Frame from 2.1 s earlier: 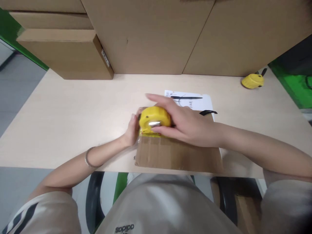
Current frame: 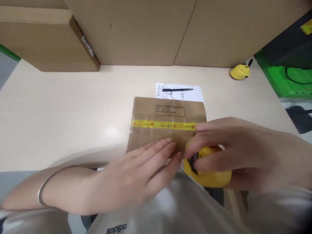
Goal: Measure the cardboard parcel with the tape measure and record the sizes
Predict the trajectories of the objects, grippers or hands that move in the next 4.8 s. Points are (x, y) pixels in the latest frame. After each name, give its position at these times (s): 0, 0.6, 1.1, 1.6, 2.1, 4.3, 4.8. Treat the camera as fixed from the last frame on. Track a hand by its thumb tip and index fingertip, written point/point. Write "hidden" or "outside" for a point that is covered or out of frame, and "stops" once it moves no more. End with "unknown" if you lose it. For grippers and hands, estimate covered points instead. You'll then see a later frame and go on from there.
cardboard parcel with yellow tape: (167, 126) (170, 124) (170, 124) (175, 122) (171, 127) (181, 115) (177, 129)
yellow tape measure: (209, 166) (190, 102) (188, 81) (231, 137) (241, 115) (217, 96) hidden
left hand: (162, 167)/(175, 153) (172, 174)/(184, 154) (171, 173)/(183, 154) (148, 158)/(156, 146) (127, 108)/(141, 95) (138, 148)/(129, 98) (128, 108)/(136, 93)
right hand: (203, 167)/(203, 172) (191, 101)/(178, 100) (187, 83)/(177, 81) (216, 142)/(213, 126) (233, 114)/(227, 116) (213, 115)/(209, 84) unknown

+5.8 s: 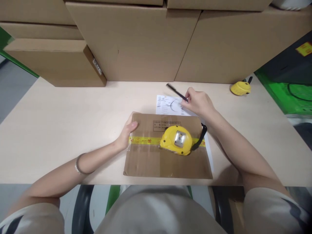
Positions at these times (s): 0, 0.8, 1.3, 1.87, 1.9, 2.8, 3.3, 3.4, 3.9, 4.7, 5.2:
black pen: (178, 94) (199, 99) (199, 99) (198, 99) (198, 99) (195, 97) (195, 98) (194, 98) (195, 98) (193, 96) (193, 94)
right hand: (184, 102)/(184, 100) (176, 100)/(182, 100) (177, 100)/(184, 99) (176, 101)/(182, 100) (175, 102)/(182, 101) (172, 105)/(179, 105) (171, 102)/(178, 103) (169, 105)/(178, 106) (171, 103)/(177, 104) (169, 108)/(178, 108) (172, 108)/(181, 108)

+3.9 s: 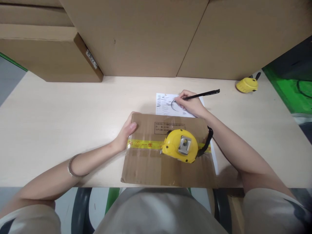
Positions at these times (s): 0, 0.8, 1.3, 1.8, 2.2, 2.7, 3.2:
yellow tape measure: (180, 146) (180, 146) (180, 146) (180, 146) (180, 146) (180, 156) (136, 142)
black pen: (198, 96) (197, 93) (197, 90) (190, 85) (181, 100) (180, 107) (180, 107)
left hand: (134, 120)/(141, 120) (134, 121)/(141, 121) (134, 122)/(140, 122) (133, 123)/(139, 123) (133, 126)/(136, 110) (129, 124)/(143, 125) unknown
right hand: (173, 100)/(179, 102) (170, 105)/(180, 106) (173, 106)/(183, 105) (181, 92)/(187, 102) (182, 100)/(190, 106) (173, 171)/(174, 138) (136, 150)/(123, 131)

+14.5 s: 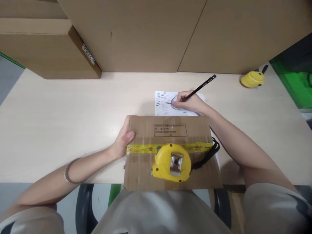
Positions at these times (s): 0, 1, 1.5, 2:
yellow tape measure: (173, 162) (170, 155) (133, 133) (180, 136)
black pen: (197, 89) (180, 98) stops
left hand: (132, 131)/(140, 123) (128, 125)/(145, 125) (125, 127)/(140, 115) (132, 135)/(145, 123)
right hand: (172, 104)/(181, 104) (167, 190)/(164, 145) (137, 147)/(120, 127) (172, 152)/(172, 136)

